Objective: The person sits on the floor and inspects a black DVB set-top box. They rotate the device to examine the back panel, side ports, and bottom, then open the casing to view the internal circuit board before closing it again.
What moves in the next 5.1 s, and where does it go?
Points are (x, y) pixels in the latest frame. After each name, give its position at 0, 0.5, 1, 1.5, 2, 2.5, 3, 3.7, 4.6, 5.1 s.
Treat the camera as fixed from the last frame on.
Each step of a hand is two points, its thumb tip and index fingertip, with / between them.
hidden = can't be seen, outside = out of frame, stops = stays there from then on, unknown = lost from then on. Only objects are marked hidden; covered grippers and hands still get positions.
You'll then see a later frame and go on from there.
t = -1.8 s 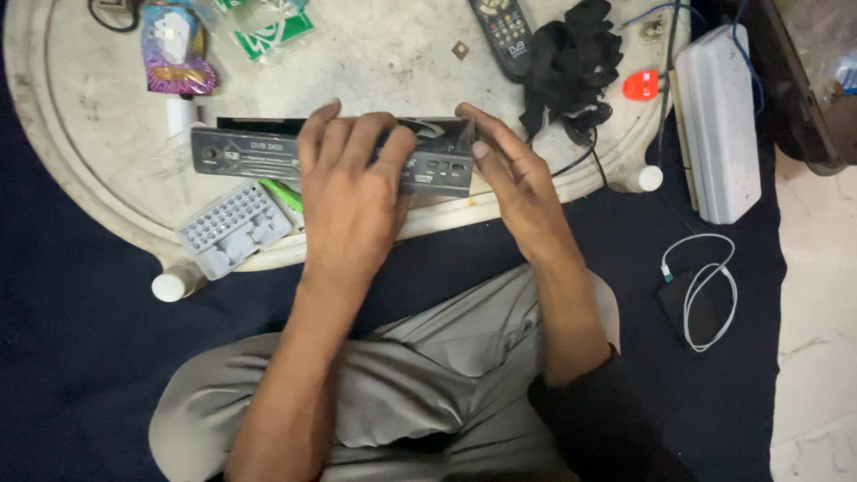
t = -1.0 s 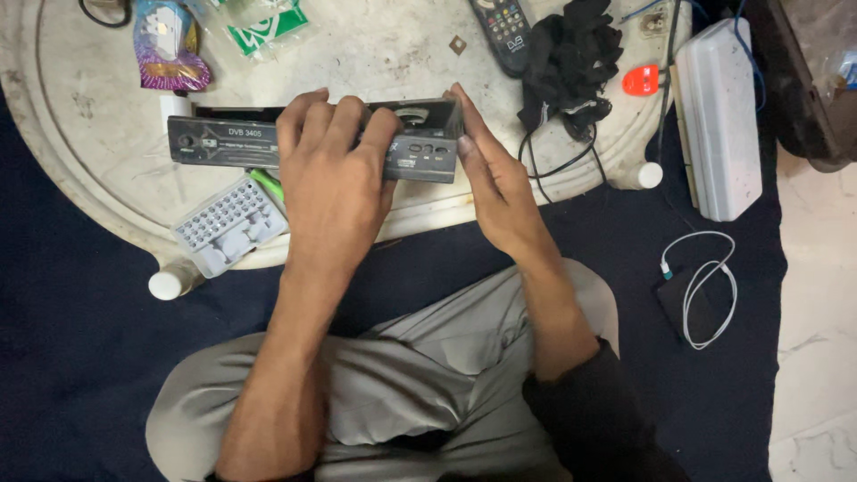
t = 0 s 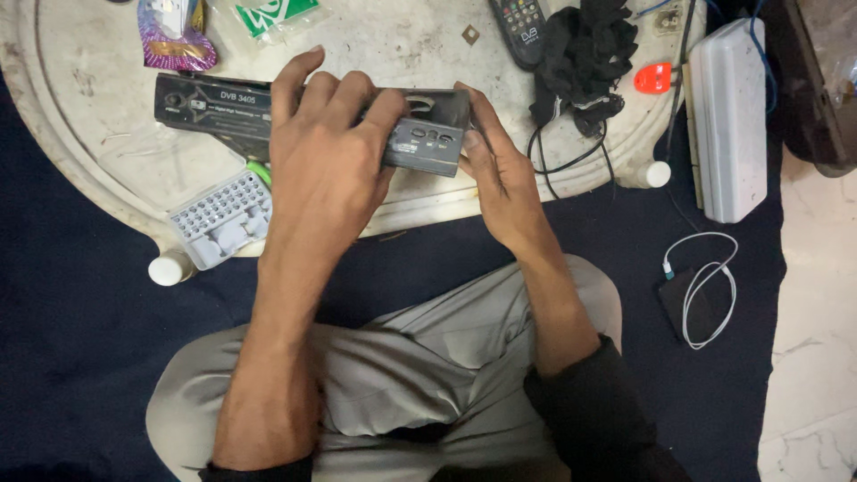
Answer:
black DVB set-top box: (311, 123) (316, 120) (352, 112) (351, 102) (366, 107) (352, 113) (345, 103) (342, 98) (336, 95) (378, 71)
grey vented metal cover: hidden hidden hidden (348, 50) (379, 35) (385, 52) (376, 44) hidden (290, 100) (335, 75)
left hand: (394, 146)/(397, 115) (380, 123)/(398, 99) (392, 151)/(318, 44) (372, 134)/(270, 93) (347, 155)/(358, 159) (341, 159)/(326, 167) (339, 171)/(328, 168) (322, 146)/(331, 144) (334, 124)/(313, 127) (443, 206)/(384, 111)
right hand: (472, 135)/(465, 88) (470, 146)/(469, 89) (471, 142)/(483, 79) (443, 133)/(477, 74) (459, 119)/(478, 91) (429, 158)/(458, 125) (363, 193)/(403, 93) (386, 164)/(409, 109) (394, 167)/(402, 133) (444, 109)/(440, 99)

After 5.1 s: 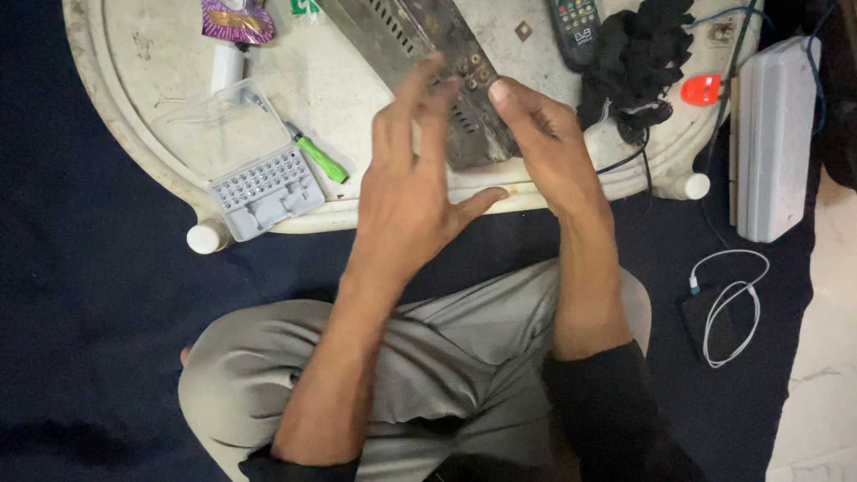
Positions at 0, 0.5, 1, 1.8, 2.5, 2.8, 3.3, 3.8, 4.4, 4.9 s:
black DVB set-top box: (435, 47) (432, 58) (430, 64) (432, 63) (431, 71) (425, 71) (417, 67) (423, 58) (444, 49) (437, 56)
grey vented metal cover: (391, 47) (387, 57) (388, 60) (393, 61) (393, 64) (383, 60) (373, 56) (380, 46) (398, 51) (394, 61)
left hand: (492, 191)/(454, 87) (482, 179)/(476, 100) (481, 176)/(467, 112) (482, 181)/(460, 117) (487, 177)/(454, 112) (481, 178)/(442, 123) (477, 181)/(443, 127) (481, 182)/(441, 102) (503, 164)/(478, 107) (485, 185)/(499, 158)
right hand: (501, 93)/(492, 83) (489, 104)/(470, 90) (483, 114)/(468, 88) (491, 127)/(470, 92) (492, 141)/(473, 99) (478, 151)/(468, 100) (478, 151)/(462, 96) (482, 144)/(470, 90) (493, 115)/(486, 63) (479, 118)/(473, 62)

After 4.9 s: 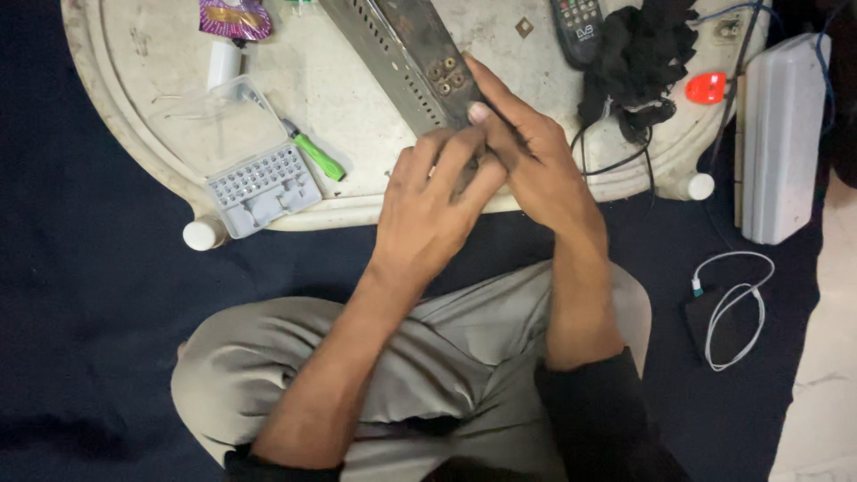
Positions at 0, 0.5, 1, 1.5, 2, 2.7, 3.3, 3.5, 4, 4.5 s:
black DVB set-top box: (428, 51) (416, 51) (423, 46) (422, 45) (403, 35) (407, 44) (423, 39) stops
grey vented metal cover: (384, 56) (376, 54) (380, 49) (380, 46) (359, 34) (361, 40) (383, 52) (383, 57) stops
left hand: (478, 185)/(492, 158) (465, 175)/(474, 152) (455, 171)/(461, 101) (455, 165)/(465, 103) (465, 178)/(452, 86) (470, 174)/(428, 70) (490, 171)/(423, 102) (495, 171)/(420, 121) (468, 137)/(418, 137) (465, 132)/(440, 124)
right hand: (472, 116)/(466, 58) (471, 125)/(462, 63) (495, 145)/(493, 105) (464, 171)/(486, 118) (476, 147)/(480, 105) (480, 141)/(487, 99) (483, 137)/(486, 98) (490, 129)/(491, 94) (492, 125)/(493, 92) (491, 121)/(494, 83)

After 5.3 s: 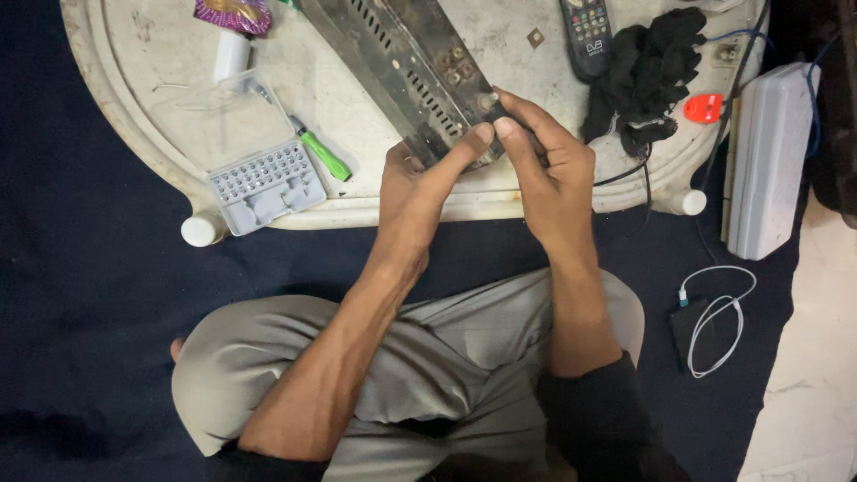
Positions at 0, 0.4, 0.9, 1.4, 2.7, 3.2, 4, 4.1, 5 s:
black DVB set-top box: (437, 47) (430, 47) (427, 44) (427, 47) (407, 70) (409, 62) (388, 54) (388, 52) (425, 33)
grey vented metal cover: (379, 62) (377, 61) (382, 59) (391, 64) (376, 72) (373, 60) (351, 45) (351, 46) (363, 48)
left hand: (479, 136)/(475, 127) (471, 139)/(459, 131) (457, 133)/(437, 136) (452, 126)/(473, 129) (442, 126)/(468, 149) (447, 110)/(435, 115) (396, 78)/(388, 100) (404, 80)/(387, 99) (384, 73)/(425, 74)
right hand: (501, 128)/(503, 95) (496, 129)/(493, 95) (475, 184)/(494, 98) (465, 173)/(512, 123) (446, 185)/(495, 149) (501, 165)/(502, 137) (448, 137)/(433, 99) (444, 141)/(431, 97) (491, 108)/(470, 92)

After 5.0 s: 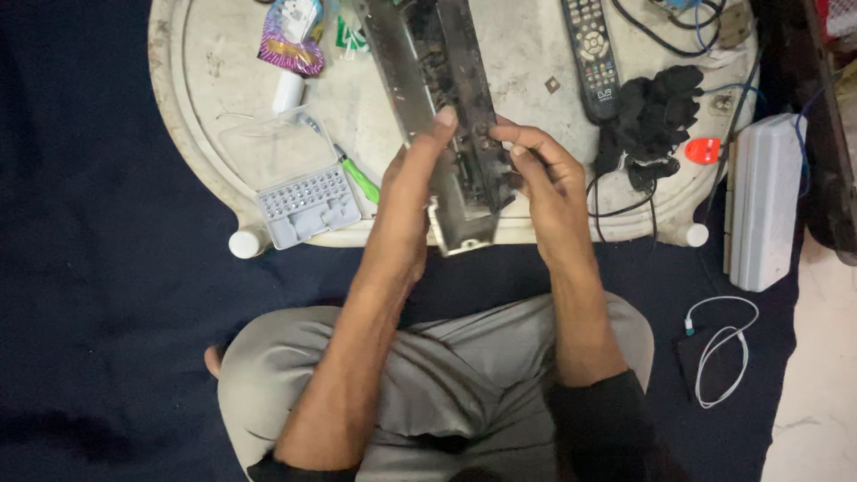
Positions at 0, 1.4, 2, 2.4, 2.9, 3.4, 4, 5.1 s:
black DVB set-top box: (465, 91) (491, 104) (499, 113) (481, 109) (490, 101) (477, 111) (472, 119) (481, 119)
grey vented metal cover: (415, 100) (358, 109) (367, 105) stops
left hand: (436, 121)/(462, 123) (330, 138)/(307, 98) (463, 159)/(445, 143) (458, 157)/(421, 142) (464, 151)/(426, 147) (442, 158)/(418, 158) (453, 175)/(425, 165) (461, 189)/(425, 173)
right hand: (514, 153)/(497, 139) (552, 147)/(553, 115) (485, 189)/(501, 135) (479, 194)/(497, 144) (480, 194)/(475, 170) (567, 160)/(555, 144) (516, 199)/(522, 165) (494, 217)/(490, 177)

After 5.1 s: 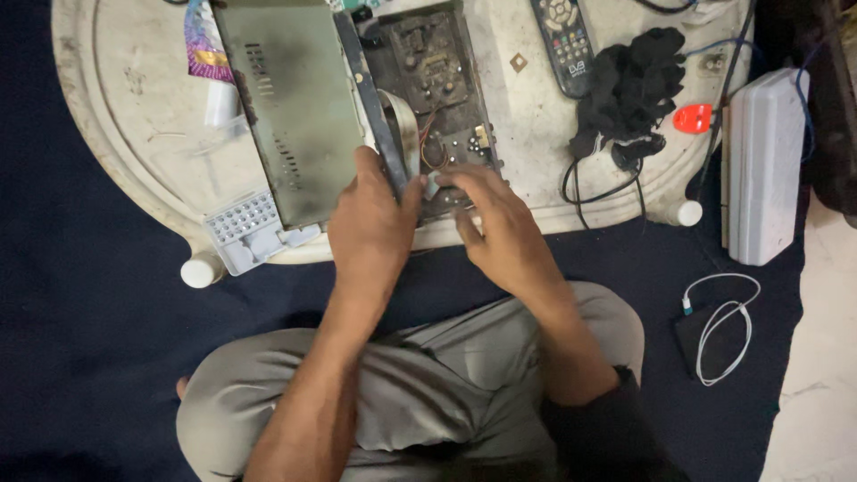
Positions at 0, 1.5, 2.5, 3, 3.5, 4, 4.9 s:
black DVB set-top box: (426, 104) (442, 106) (449, 98) (449, 84) (440, 76) (402, 78) (403, 78)
left hand: (419, 184)/(377, 170) (411, 138)/(384, 140) (408, 127)/(401, 148) (401, 123)/(400, 147) (410, 127)/(411, 127) (437, 150)/(415, 133) (458, 165)/(449, 137)
right hand: (456, 214)/(443, 171) (473, 207)/(475, 167) (445, 199)/(435, 166) (434, 199)/(443, 156) (461, 192)/(503, 139) (471, 197)/(525, 129) (478, 185)/(522, 138)

